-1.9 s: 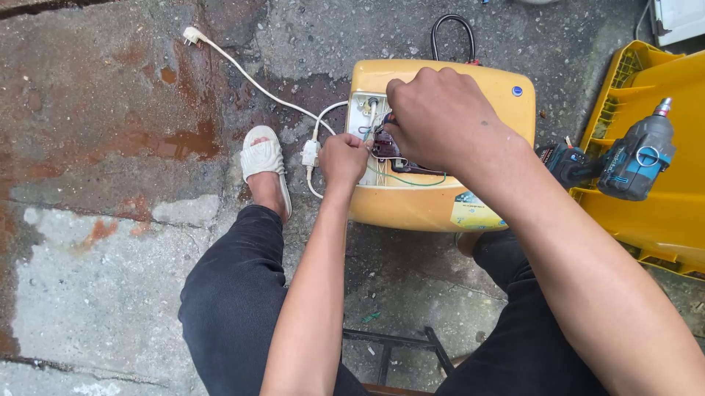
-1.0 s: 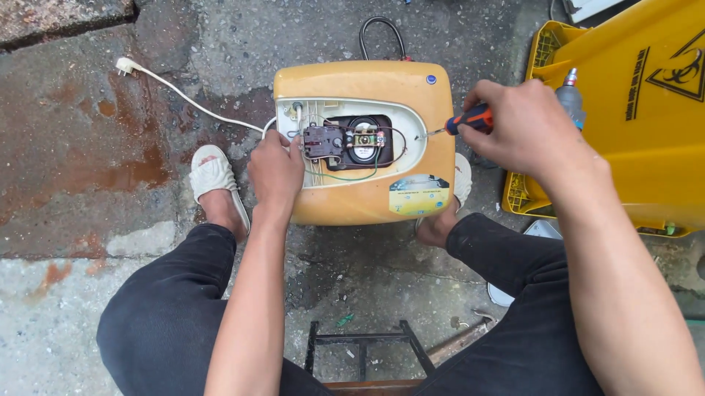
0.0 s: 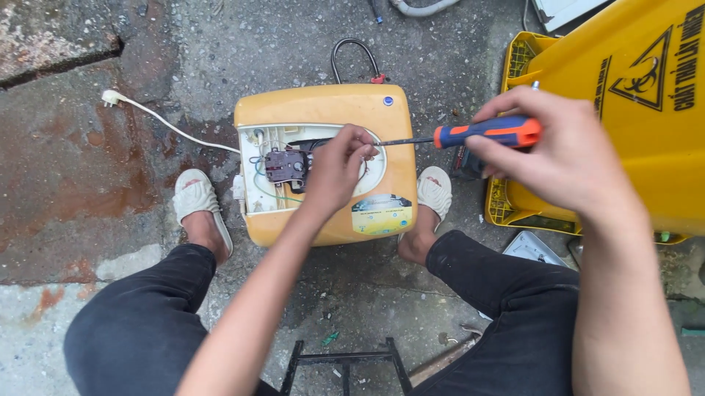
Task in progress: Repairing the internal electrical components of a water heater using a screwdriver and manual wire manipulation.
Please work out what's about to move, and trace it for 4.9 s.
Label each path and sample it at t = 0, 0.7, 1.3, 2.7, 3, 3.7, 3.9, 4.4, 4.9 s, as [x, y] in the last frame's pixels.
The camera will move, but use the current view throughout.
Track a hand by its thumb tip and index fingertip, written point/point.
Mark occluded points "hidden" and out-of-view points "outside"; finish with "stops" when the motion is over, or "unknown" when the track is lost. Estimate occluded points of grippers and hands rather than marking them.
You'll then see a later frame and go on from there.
orange and blue screwdriver: [468, 134] [378, 106] [338, 118] [291, 132] [300, 146] [324, 134] [331, 130] [325, 75] [313, 82]
small metal screw: [373, 144] [229, 122] [208, 126] hidden hidden hidden hidden [164, 137] [179, 133]
left hand: [365, 147]/[369, 146] [230, 123]/[246, 115] [210, 131]/[220, 119] [96, 155]/[106, 147] [211, 214]/[215, 216] [268, 248]/[268, 247] [195, 193]/[192, 187] [177, 148]/[183, 129] [193, 143]/[196, 132]
right hand: [472, 148]/[479, 125] [402, 110]/[405, 85] [360, 134]/[366, 105] [281, 131]/[290, 109] [293, 144]/[302, 122] unknown

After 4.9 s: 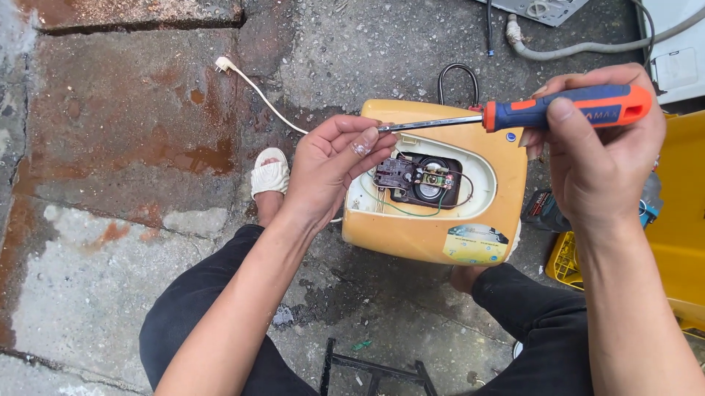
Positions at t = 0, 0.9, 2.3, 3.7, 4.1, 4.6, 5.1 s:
orange and blue screwdriver: [523, 114] [502, 130] [401, 95] [394, 100] [402, 99] [348, 104] [326, 112]
small metal screw: [381, 129] [393, 155] hidden hidden hidden [418, 191] [408, 181]
left hand: [373, 138]/[374, 127] [358, 127]/[344, 103] [420, 115]/[413, 105] [409, 120]/[395, 125] [415, 119]/[398, 129] [372, 116]/[371, 108] [351, 119]/[353, 116]
right hand: [556, 103]/[580, 88] [506, 119]/[535, 108] [440, 166]/[437, 163] [448, 166]/[447, 169] [443, 163]/[452, 166] [428, 189]/[425, 186] [416, 191]/[415, 172]

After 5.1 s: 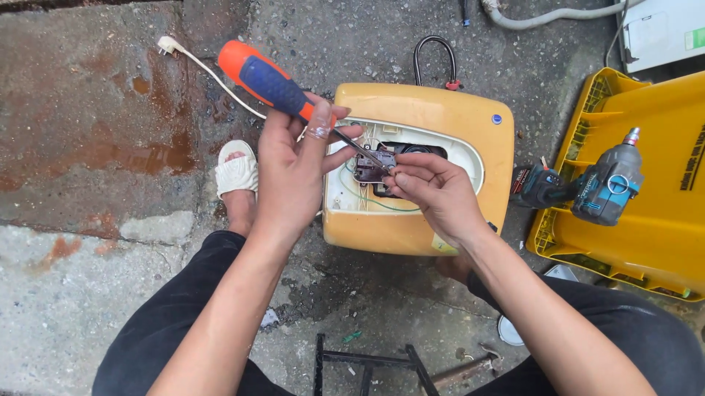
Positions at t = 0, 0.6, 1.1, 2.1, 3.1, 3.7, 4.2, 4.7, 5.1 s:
orange and blue screwdriver: [292, 101] [279, 116] [345, 127] [368, 138] [378, 147] [375, 152] [373, 160] [369, 160] [369, 145]
small metal screw: [391, 171] [382, 154] hidden hidden hidden hidden hidden hidden hidden
left hand: [324, 109]/[325, 105] [310, 117]/[312, 112] [357, 149]/[358, 134] [363, 153]/[371, 139] [373, 170]/[381, 132] [368, 180]/[371, 128] [383, 176]/[375, 131] [382, 175]/[375, 127] [374, 170]/[370, 130]
right hand: [400, 181]/[397, 159] [391, 166]/[390, 149] [362, 175]/[363, 170] [372, 165]/[365, 164] [351, 159]/[408, 136] [350, 163]/[392, 137] [380, 170]/[376, 150] [389, 163]/[376, 141] [363, 153]/[377, 127]

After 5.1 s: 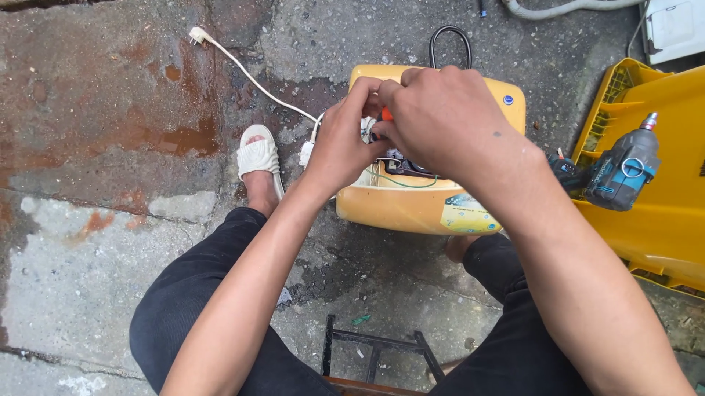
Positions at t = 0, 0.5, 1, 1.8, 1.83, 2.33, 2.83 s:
orange and blue screwdriver: [384, 116] [380, 116] [379, 131] [575, 77] [599, 81] outside [668, 335]
left hand: [388, 141]/[386, 100] [374, 146]/[387, 99] [354, 111]/[340, 48] [345, 117]/[336, 93] [344, 120]/[335, 104] [354, 119]/[354, 117] [363, 119]/[353, 125]
right hand: [378, 122]/[393, 98] [371, 123]/[403, 105] [374, 143]/[394, 117] [618, 53]/[605, 42] [691, 39]/[657, 38] [679, 238]/[658, 242] [649, 310]/[643, 324]

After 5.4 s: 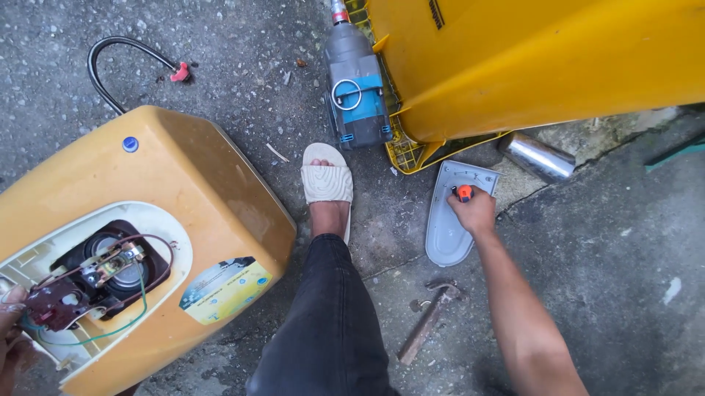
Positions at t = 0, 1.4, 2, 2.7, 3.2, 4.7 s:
orange and blue screwdriver: [464, 194] [111, 213] outside outside [19, 254] outside
left hand: [25, 289]/[25, 312] outside outside [11, 277]/[1, 272] [22, 278]/[6, 282] [32, 297]/[58, 299]
right hand: [449, 196]/[457, 203] [125, 236]/[136, 219] outside outside [26, 269]/[20, 261] outside/[3, 255]

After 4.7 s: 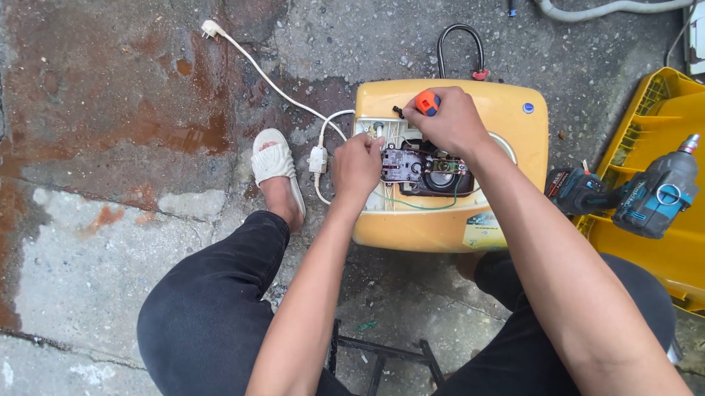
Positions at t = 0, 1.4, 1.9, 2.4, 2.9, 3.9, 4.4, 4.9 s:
orange and blue screwdriver: [428, 105] [393, 123] [395, 119] [394, 118] [395, 121] [439, 113] [430, 110] [433, 106]
white power cord with plug and inline breaker: [323, 118] [304, 123] [303, 122] [306, 122] [305, 122] [315, 126] stops
left hand: [378, 143]/[375, 153] [381, 149]/[371, 162] [381, 149]/[370, 152] [379, 142]/[368, 140] [379, 145]/[378, 137] [384, 141]/[383, 133] stops
right hand: [410, 114]/[409, 113] [393, 136]/[392, 133] [394, 132]/[392, 128] [399, 132]/[393, 125] [395, 134]/[394, 129] [425, 109]/[435, 108] [420, 104]/[425, 105] [422, 100]/[428, 102]

